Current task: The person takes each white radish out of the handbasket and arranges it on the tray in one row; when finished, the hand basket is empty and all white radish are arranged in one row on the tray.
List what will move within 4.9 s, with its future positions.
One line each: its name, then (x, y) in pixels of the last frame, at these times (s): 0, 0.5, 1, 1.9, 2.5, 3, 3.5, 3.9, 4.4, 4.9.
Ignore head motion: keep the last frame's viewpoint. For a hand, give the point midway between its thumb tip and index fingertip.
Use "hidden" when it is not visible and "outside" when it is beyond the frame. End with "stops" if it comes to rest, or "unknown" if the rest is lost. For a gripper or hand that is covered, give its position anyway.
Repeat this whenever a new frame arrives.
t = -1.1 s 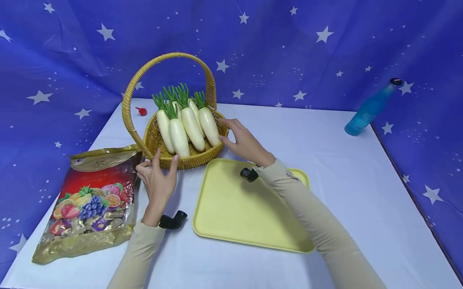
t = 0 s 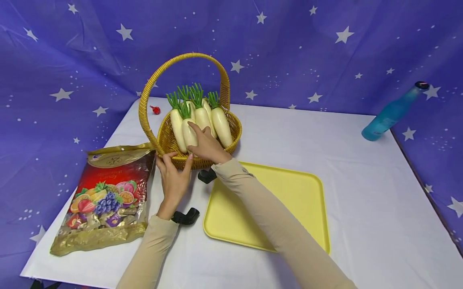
white radish with green top: (190, 133) (189, 134) (189, 134) (188, 133) (196, 128) (229, 152) (239, 197) (218, 201) stops
right hand: (186, 134) (183, 135) (182, 136) (183, 130) (199, 120) (235, 147) (246, 191) (231, 198) (230, 185) (216, 139)

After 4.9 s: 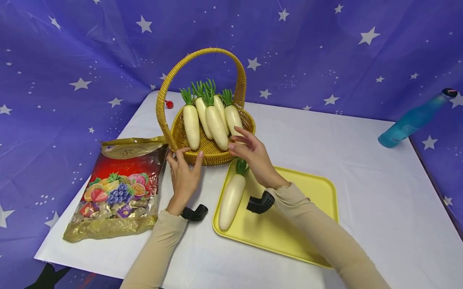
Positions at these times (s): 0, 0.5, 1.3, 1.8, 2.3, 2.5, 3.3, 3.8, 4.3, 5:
right hand: (231, 137) (218, 120) (210, 122) (212, 123) (211, 120) (212, 117) (243, 122) (229, 121) (215, 123) (212, 129)

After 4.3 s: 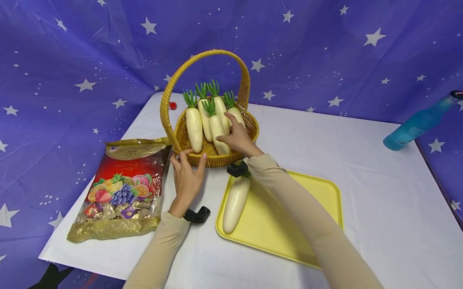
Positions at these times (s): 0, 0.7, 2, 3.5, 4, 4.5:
white radish with green top: (218, 133) (217, 133) (226, 122) (252, 209) (248, 210) (248, 210)
right hand: (218, 125) (215, 130) (226, 114) (259, 201) (259, 198) (259, 144)

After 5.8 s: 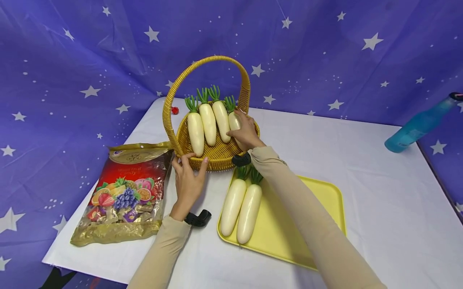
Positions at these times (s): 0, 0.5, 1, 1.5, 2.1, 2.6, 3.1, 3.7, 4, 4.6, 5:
white radish with green top: (236, 126) (235, 126) (234, 127) (235, 131) (247, 128) (275, 171) (280, 212) (271, 219) stops
right hand: (229, 121) (231, 124) (234, 124) (231, 124) (247, 118) (276, 161) (279, 200) (274, 210) (275, 209) (258, 187) (232, 134)

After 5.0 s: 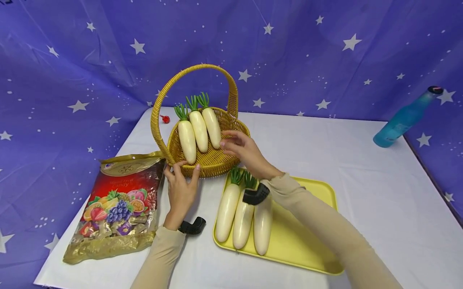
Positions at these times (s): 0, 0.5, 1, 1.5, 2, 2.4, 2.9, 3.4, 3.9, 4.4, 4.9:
white radish with green top: (212, 127) (212, 127) (212, 127) (211, 128) (207, 130) (206, 130) (207, 132) (208, 133) (209, 127) (256, 154) (287, 216)
right hand: (220, 139) (220, 112) (219, 111) (215, 111) (206, 123) (205, 125) (208, 128) (208, 128) (214, 121) (264, 150) (294, 212)

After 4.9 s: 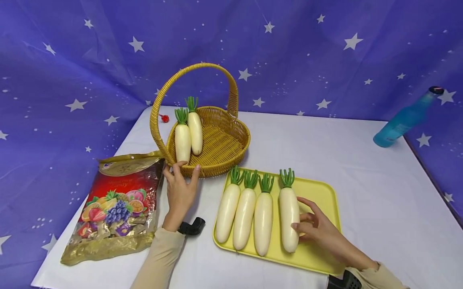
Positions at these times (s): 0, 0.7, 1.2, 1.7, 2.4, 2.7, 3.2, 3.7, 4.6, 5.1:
white radish with green top: (289, 218) (282, 223) (280, 227) stops
white radish with green top: (195, 132) (195, 132) (195, 132) (195, 132) (195, 132) (195, 132) (195, 131) (195, 133) (198, 135) (249, 147)
right hand: (294, 212) (290, 217) (287, 204) (252, 170) (205, 124) (206, 123) (202, 119) (196, 125) (201, 130) (254, 144)

